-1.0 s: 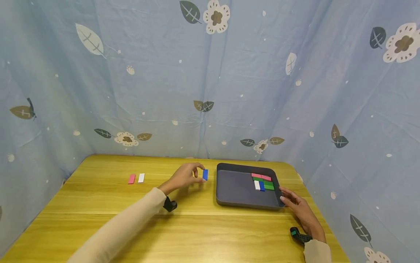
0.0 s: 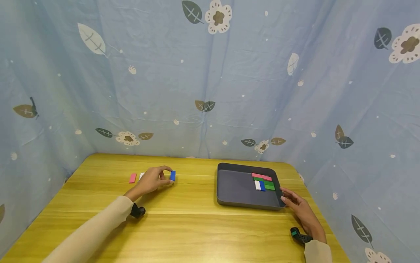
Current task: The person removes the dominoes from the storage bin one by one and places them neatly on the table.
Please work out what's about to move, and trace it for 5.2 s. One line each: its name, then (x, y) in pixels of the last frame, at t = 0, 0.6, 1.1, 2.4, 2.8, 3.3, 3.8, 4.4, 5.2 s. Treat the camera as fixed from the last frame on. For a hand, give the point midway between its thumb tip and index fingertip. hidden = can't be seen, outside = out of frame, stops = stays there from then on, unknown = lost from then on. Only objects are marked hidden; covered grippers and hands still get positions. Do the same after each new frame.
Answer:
blue domino: (173, 176) (157, 176) (152, 177) stops
left hand: (170, 177) (155, 177) (149, 178) (165, 169) (183, 167) (205, 166) (230, 169) (248, 175) (250, 178)

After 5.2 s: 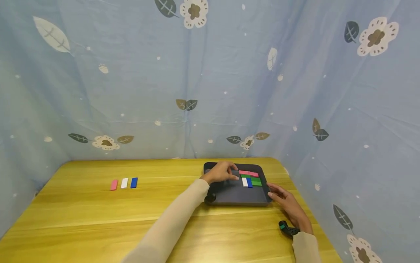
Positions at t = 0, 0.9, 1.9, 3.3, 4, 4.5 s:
white domino: (245, 182) (245, 183) (244, 184) (239, 177) (222, 173) (213, 174)
left hand: (236, 175) (243, 184) (242, 187) (237, 179) (219, 175) (210, 176)

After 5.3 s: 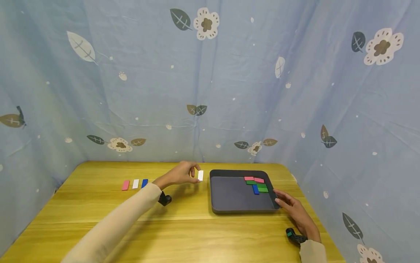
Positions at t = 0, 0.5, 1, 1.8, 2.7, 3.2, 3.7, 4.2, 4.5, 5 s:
white domino: (200, 175) (186, 177) (172, 181) (156, 183) stops
left hand: (198, 177) (184, 179) (170, 182) (154, 184) (151, 185) (159, 179) (181, 174) (203, 173) (215, 175) (232, 178)

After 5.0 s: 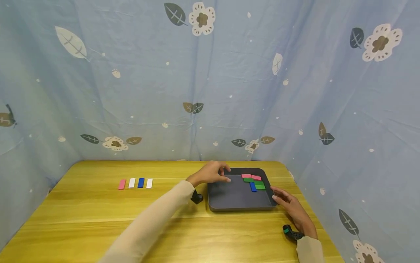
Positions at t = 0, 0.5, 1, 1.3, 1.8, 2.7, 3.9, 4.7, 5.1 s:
pink domino: (246, 176) (246, 176) (246, 176) (246, 176) (246, 177) (241, 179) (241, 181) (231, 174) (223, 173)
left hand: (229, 177) (241, 179) (243, 178) (242, 180) (241, 182) (241, 180) (239, 182) (228, 176) (220, 175)

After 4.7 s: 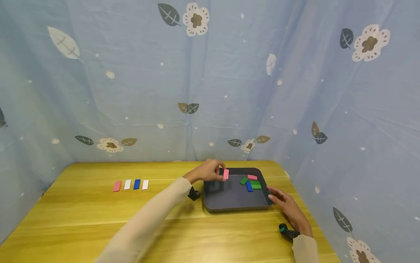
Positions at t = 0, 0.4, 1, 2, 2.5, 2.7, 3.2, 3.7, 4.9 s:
pink domino: (226, 174) (219, 173) (205, 172) (182, 175) (170, 178) (166, 180) (158, 182) (152, 185) (152, 185)
left hand: (224, 176) (216, 175) (203, 174) (179, 176) (167, 180) (163, 181) (155, 183) (150, 185) (169, 171)

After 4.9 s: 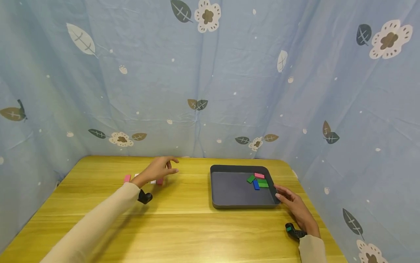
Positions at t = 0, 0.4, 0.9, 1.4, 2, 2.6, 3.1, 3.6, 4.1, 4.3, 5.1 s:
green domino: (251, 178) (251, 178) (251, 178) (251, 178) (251, 178) (251, 178) (251, 178) (250, 179) (250, 179) (250, 179) (242, 174)
left hand: (177, 167) (199, 166) (222, 170) (237, 173) (243, 176) (248, 178) (250, 180) (249, 179) (249, 179) (249, 179) (241, 175)

